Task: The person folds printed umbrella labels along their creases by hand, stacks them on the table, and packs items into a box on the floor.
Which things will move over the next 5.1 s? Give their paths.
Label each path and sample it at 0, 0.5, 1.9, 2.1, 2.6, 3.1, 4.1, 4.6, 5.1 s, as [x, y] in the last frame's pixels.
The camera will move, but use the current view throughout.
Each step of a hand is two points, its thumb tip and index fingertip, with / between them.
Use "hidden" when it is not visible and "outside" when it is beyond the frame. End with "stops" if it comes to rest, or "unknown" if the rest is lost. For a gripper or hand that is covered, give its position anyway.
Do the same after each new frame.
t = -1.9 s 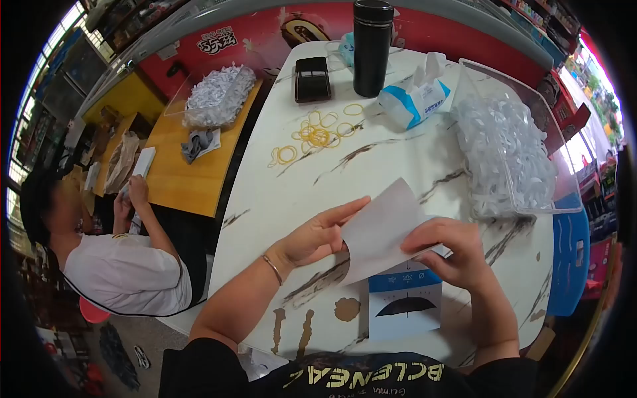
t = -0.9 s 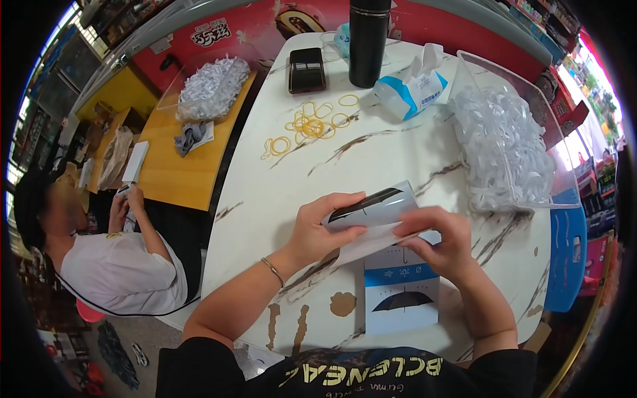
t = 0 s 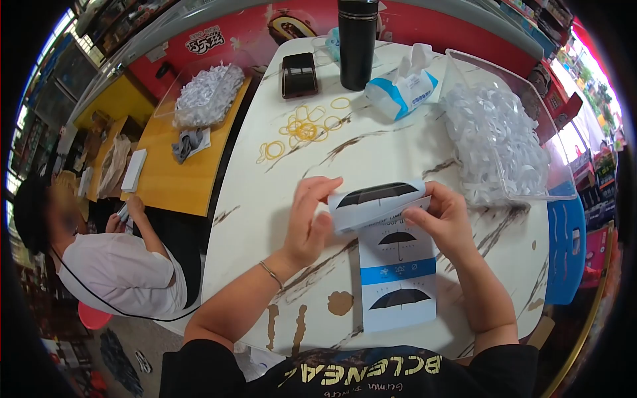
printed umbrella label: [378, 204] [383, 198] [378, 200] [378, 202] [379, 202] [379, 204] [378, 201] [390, 207] [370, 192]
left hand: [333, 211]/[340, 182] [327, 211]/[340, 190] [335, 206]/[339, 191] [334, 206]/[339, 192] [334, 207]/[339, 193] [335, 208]/[340, 194] [334, 213]/[332, 202] [361, 246]/[360, 232] [336, 200]/[329, 187]
right hand: [406, 213]/[406, 195] [408, 204]/[408, 188] [405, 203]/[404, 193] [404, 204]/[404, 192] [404, 204]/[403, 194] [405, 203]/[404, 195] [414, 198]/[413, 189] [384, 226]/[418, 181] [416, 199]/[422, 194]

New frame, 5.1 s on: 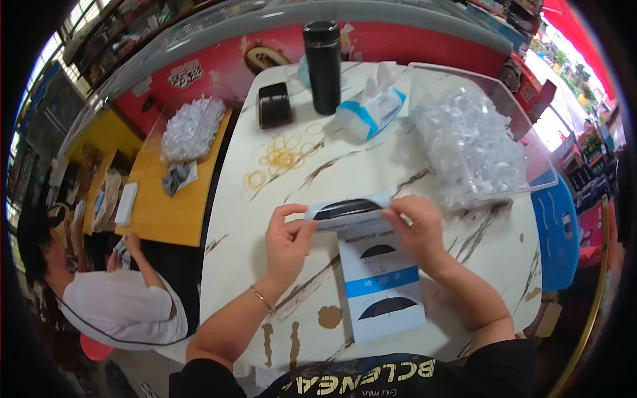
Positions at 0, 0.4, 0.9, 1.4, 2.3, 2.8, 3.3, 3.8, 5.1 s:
printed umbrella label: [347, 212] [362, 196] [593, 283] [490, 371] hidden hidden hidden hidden hidden
printed umbrella label: [382, 282] [382, 282] [382, 282] [382, 282] [389, 230] [338, 183] [344, 186] [344, 188] [349, 191]
left hand: [313, 223]/[305, 211] [292, 208]/[301, 200] [361, 286]/[371, 249] [352, 290]/[376, 264] [340, 254]/[360, 249] [321, 226]/[332, 225] [322, 228]/[336, 226] [321, 227]/[335, 225] [325, 232]/[339, 232]
right hand: [386, 214]/[391, 208] [405, 226]/[422, 227] [602, 288]/[603, 288] [548, 350]/[555, 344] [451, 237]/[447, 230] [378, 200]/[374, 182] [336, 255]/[322, 241] [334, 253]/[319, 242] [333, 254]/[317, 248]

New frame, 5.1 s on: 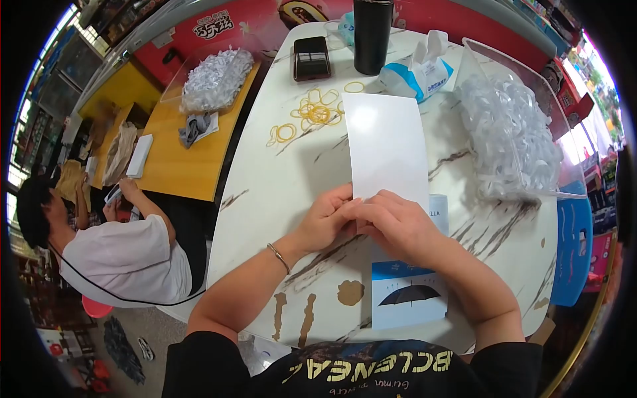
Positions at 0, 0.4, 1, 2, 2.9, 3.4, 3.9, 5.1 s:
printed umbrella label: [387, 159] [385, 159] [372, 142] [393, 164] [378, 206] [385, 191] [396, 178] [403, 179]
left hand: [361, 200]/[374, 202] [358, 195]/[372, 193] [347, 185]/[359, 177] [352, 200]/[371, 186] [369, 213]/[358, 166] [372, 216]/[371, 182] [345, 193]/[357, 166] [354, 191]/[361, 185]
right hand: [367, 227]/[352, 218] [389, 211]/[374, 205] [530, 166]/[530, 161] [452, 201]/[423, 192] [415, 225]/[407, 216] [419, 200]/[430, 173] [431, 182]/[432, 170] [430, 178]/[434, 163]

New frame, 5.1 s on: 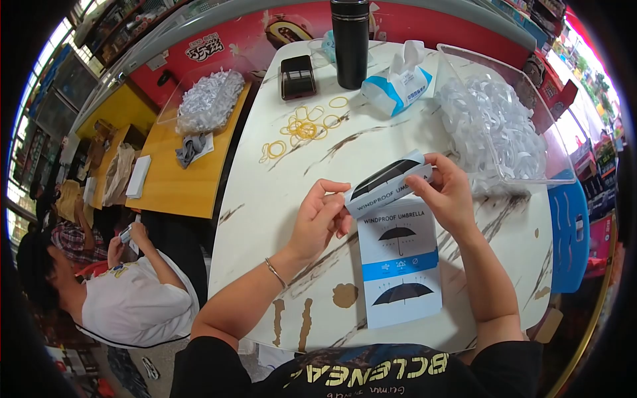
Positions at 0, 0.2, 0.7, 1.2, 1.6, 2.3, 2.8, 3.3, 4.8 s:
left hand: [339, 197]/[346, 191] [336, 197]/[344, 189] [340, 202]/[343, 186] [339, 200]/[341, 185] [339, 199]/[338, 187] [340, 201]/[336, 195] [340, 203]/[335, 195] [339, 202]/[333, 193] [345, 199]/[340, 183]
right hand: [408, 179]/[412, 166] [408, 180]/[412, 166] [407, 180]/[412, 165] [407, 182]/[411, 165] [406, 182]/[409, 166] [403, 183]/[407, 172] [403, 183]/[406, 174] [410, 176]/[414, 177] [426, 188]/[429, 184]

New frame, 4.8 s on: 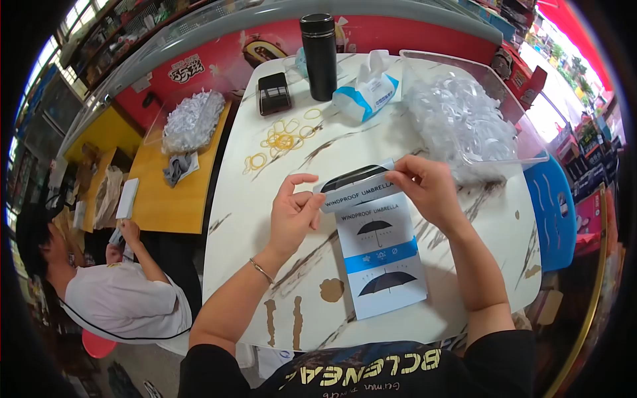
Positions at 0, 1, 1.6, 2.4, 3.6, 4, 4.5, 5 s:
printed umbrella label: [380, 257] [386, 263] [358, 166] [364, 173] [368, 178] [365, 180] [365, 190] [358, 183]
left hand: [320, 196]/[315, 182] [350, 277]/[369, 263] [325, 200]/[337, 200] [338, 206]/[351, 215] [342, 211]/[349, 227] [342, 209]/[349, 225] [341, 209]/[355, 219] [338, 206]/[350, 209]
right hand: [391, 177]/[394, 174] [525, 300]/[531, 269] [394, 187]/[392, 161] [344, 237]/[337, 224] [348, 241]/[336, 228] [348, 238]/[337, 226] [350, 240]/[331, 227] [374, 222]/[354, 220]

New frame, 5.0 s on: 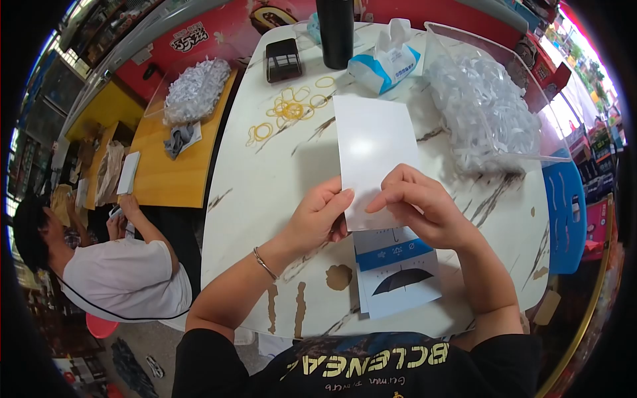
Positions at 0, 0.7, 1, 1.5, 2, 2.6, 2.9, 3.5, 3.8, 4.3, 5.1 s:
printed umbrella label: [377, 164] [373, 149] [383, 158] [379, 185] [377, 208] [373, 189] [381, 176] [389, 165] [388, 167] stops
left hand: [352, 190]/[366, 193] [339, 180]/[353, 177] [349, 191]/[362, 181] [288, 154]/[353, 151] [359, 221]/[363, 182] [355, 201]/[356, 172] [329, 173]/[338, 152] [329, 171]/[340, 153] [337, 178]/[345, 159] [345, 185]/[346, 161] [341, 183]/[345, 163]
right hand: [393, 212]/[372, 210] [534, 97]/[533, 82] [505, 155]/[495, 121] [415, 231]/[412, 224] [404, 224]/[405, 214] [399, 192]/[403, 169] [411, 176]/[406, 167] [418, 166]/[414, 154] stops

